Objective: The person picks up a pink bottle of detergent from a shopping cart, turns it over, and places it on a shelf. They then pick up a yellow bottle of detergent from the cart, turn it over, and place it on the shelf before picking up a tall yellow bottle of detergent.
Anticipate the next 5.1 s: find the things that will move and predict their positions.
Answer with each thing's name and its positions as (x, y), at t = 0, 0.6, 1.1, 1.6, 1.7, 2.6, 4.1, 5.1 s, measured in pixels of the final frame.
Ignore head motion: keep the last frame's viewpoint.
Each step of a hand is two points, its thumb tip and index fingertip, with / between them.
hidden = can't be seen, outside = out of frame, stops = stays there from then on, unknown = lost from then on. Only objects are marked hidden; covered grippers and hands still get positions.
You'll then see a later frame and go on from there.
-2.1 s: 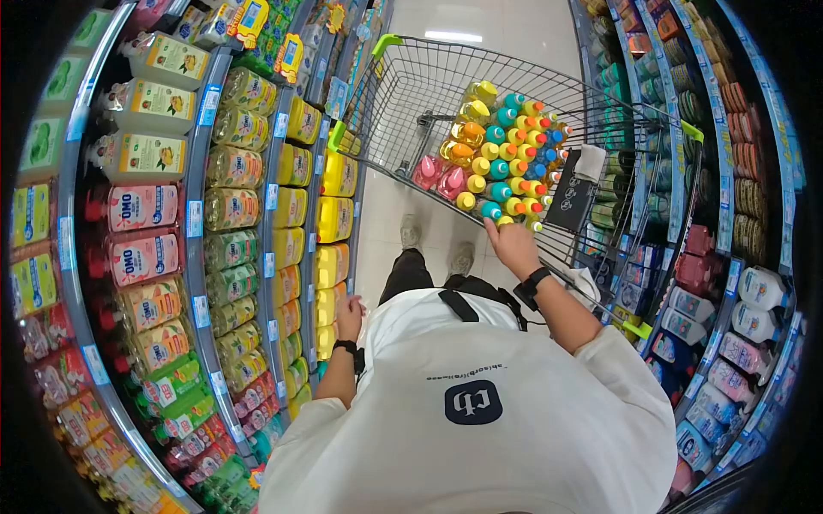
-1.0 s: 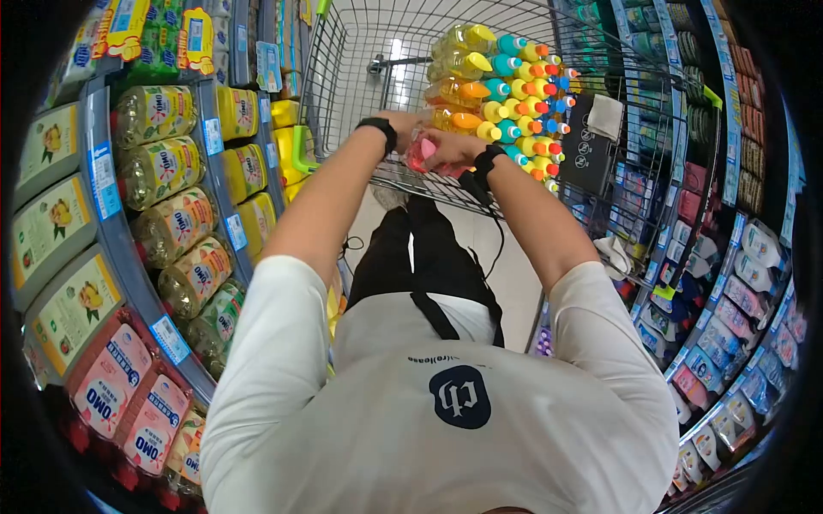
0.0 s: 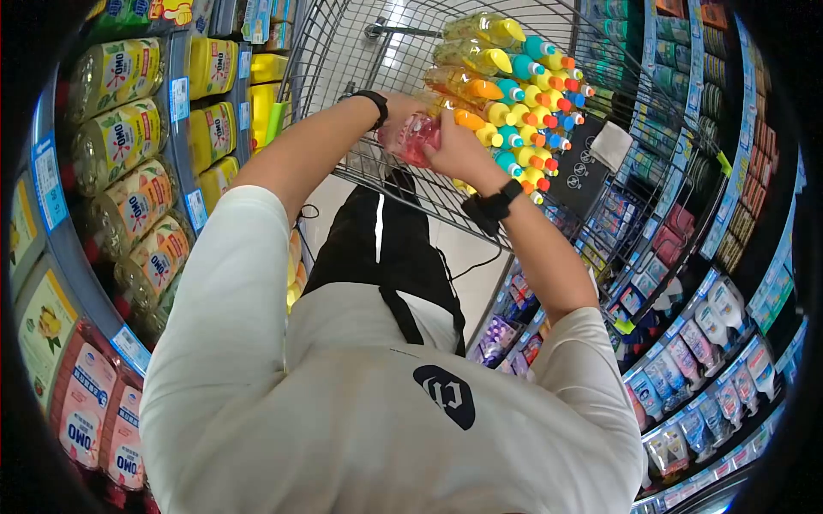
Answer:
pink pump bottle of detergent: (414, 136) (458, 100) (501, 94) hidden hidden hidden hidden hidden
left hand: (384, 146)/(423, 116) (443, 143)/(461, 111) (499, 82)/(473, 86) unknown
right hand: (430, 145)/(444, 125) (484, 116)/(499, 99) (517, 117)/(501, 86) unknown

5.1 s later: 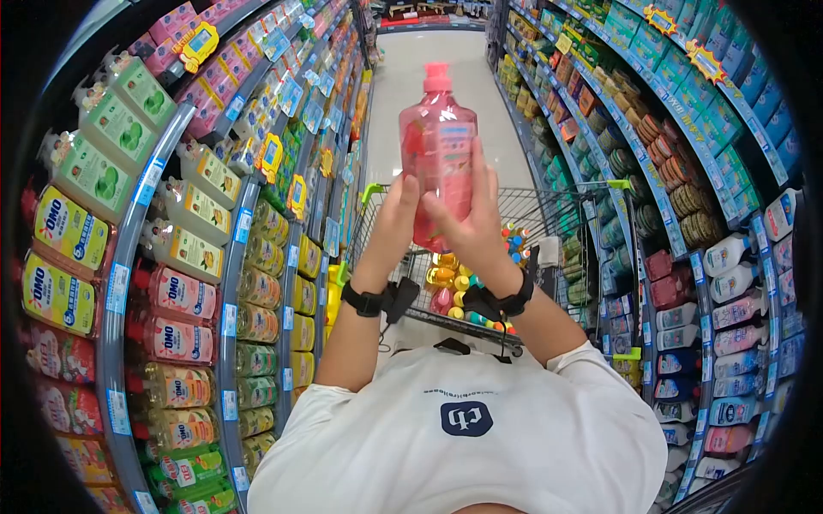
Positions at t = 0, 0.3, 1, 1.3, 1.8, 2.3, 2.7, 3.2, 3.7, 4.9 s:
pink pump bottle of detergent: (438, 164) (432, 172) (430, 175) (430, 175) (429, 173) (431, 169) (439, 169) (420, 162) (423, 165) (424, 240)
left hand: (416, 177)/(429, 166) (412, 174)/(418, 158) (386, 176)/(423, 161) (388, 175)/(424, 163) (387, 172)/(422, 160) (389, 165)/(425, 154) (393, 163)/(423, 150) (388, 164)/(417, 142) (386, 164)/(414, 145) (417, 248)/(374, 217)
right hand: (432, 198)/(479, 141) (463, 178)/(477, 143) (465, 177)/(451, 150) (465, 176)/(450, 152) (467, 174)/(450, 149) (468, 169)/(449, 146) (474, 170)/(457, 148) (459, 183)/(458, 142) (456, 176)/(455, 138) (444, 219)/(427, 199)

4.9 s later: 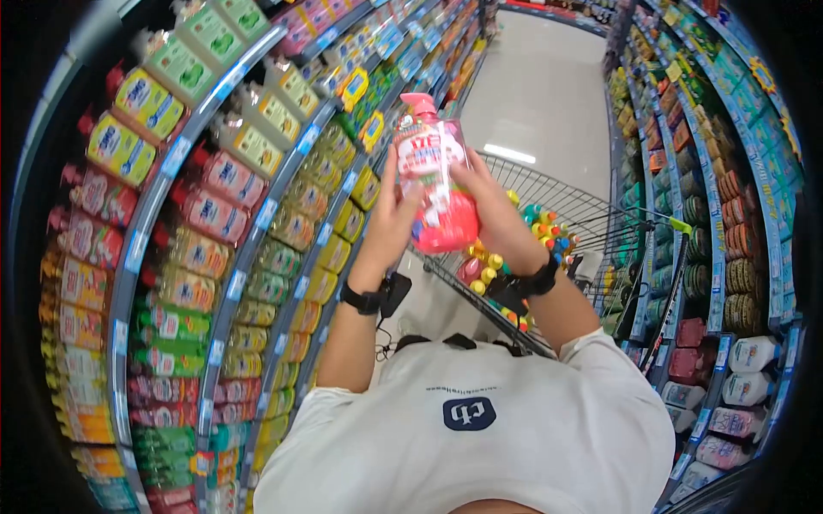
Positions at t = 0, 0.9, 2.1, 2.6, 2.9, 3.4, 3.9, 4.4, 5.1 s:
pink pump bottle of detergent: (435, 180) (257, 239) (92, 212) (101, 209) (101, 213) (101, 208) (104, 197) (110, 199) (110, 199)
left hand: (418, 181)/(396, 146) (229, 272)/(211, 237) (82, 237)/(68, 236) (99, 231)/(74, 232) (103, 234)/(77, 234) (106, 230)/(93, 234) (113, 222)/(100, 224) (255, 342)/(255, 339) (366, 283)/(369, 280)
right hand: (455, 165)/(459, 150) (247, 253)/(261, 203) (89, 216)/(83, 179) (100, 213)/(92, 179) (103, 217)/(90, 184) (111, 216)/(91, 205) (117, 205)/(96, 193) (305, 230)/(295, 231) (476, 293)/(478, 287)

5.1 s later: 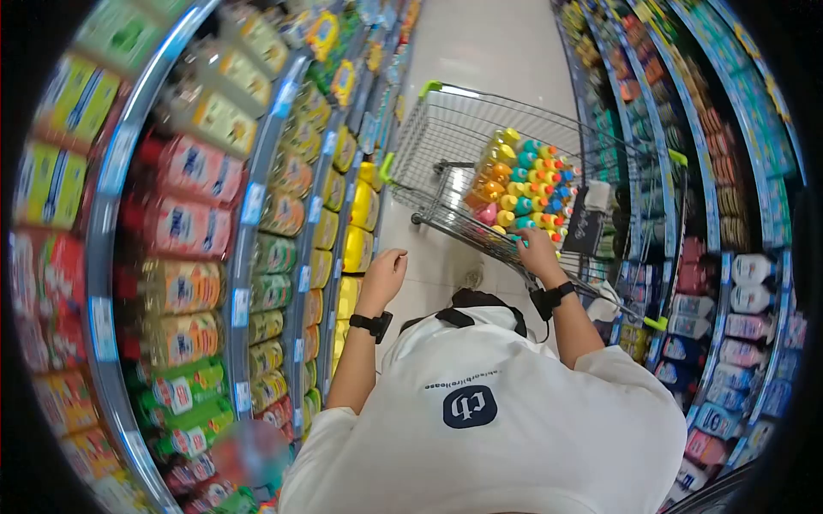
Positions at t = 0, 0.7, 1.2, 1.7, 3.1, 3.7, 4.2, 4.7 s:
pink pump bottle of detergent: (487, 213) (487, 213) (488, 211) (481, 216) (536, 140) (588, 89) (612, 82) (589, 65)
left hand: (404, 258)/(403, 254) (476, 192)/(474, 192) (478, 208)/(482, 206) (475, 206)/(476, 211) (541, 126)/(538, 131) (560, 82)/(560, 80) (582, 70)/(576, 60) (551, 51)/(547, 43)
right hand: (518, 242)/(518, 235) (506, 203)/(510, 206) (481, 209)/(488, 210) (480, 213)/(486, 220) (541, 151)/(553, 143) (607, 97)/(600, 88) (628, 93)/(620, 78) (608, 74)/(602, 59)

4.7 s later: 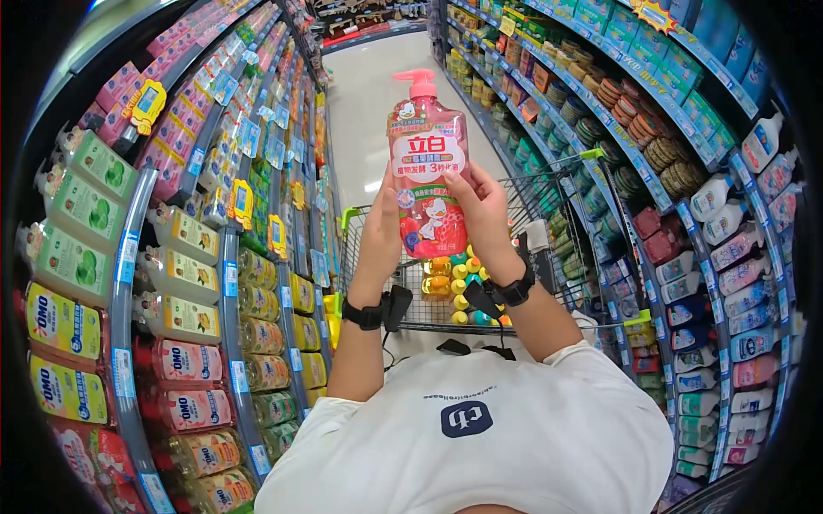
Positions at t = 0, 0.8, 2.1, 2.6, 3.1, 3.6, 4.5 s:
pink pump bottle of detergent: (430, 175) (425, 186) (415, 193) (416, 193) (430, 190) (418, 188) (420, 183)
left hand: (388, 189)/(394, 167) (385, 185)/(416, 177) (378, 201)/(403, 181) (376, 197)/(406, 184) (400, 197)/(384, 178) (396, 196)/(396, 165) (397, 194)/(408, 181)
right hand: (447, 174)/(445, 154) (449, 190)/(434, 154) (444, 193)/(426, 176) (446, 193)/(425, 178) (444, 190)/(441, 175) (442, 197)/(442, 159) (443, 193)/(449, 162)

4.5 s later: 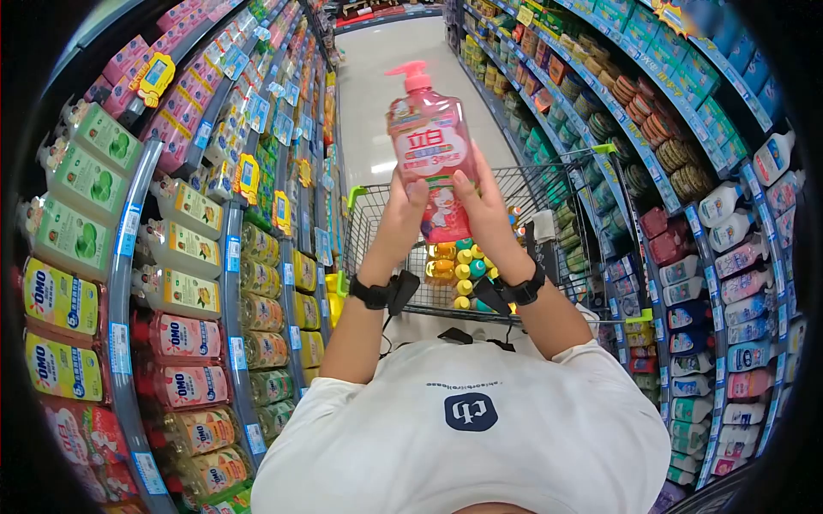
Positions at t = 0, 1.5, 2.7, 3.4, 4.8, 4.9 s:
pink pump bottle of detergent: (433, 162) (437, 203) (441, 180) (390, 225) hidden hidden
left hand: (411, 171)/(421, 160) (395, 174)/(423, 194) (444, 217)/(386, 154) (416, 265)/(321, 233) unknown
right hand: (457, 173)/(464, 144) (464, 169)/(444, 183) (441, 222)/(467, 146) (416, 277)/(401, 189) unknown

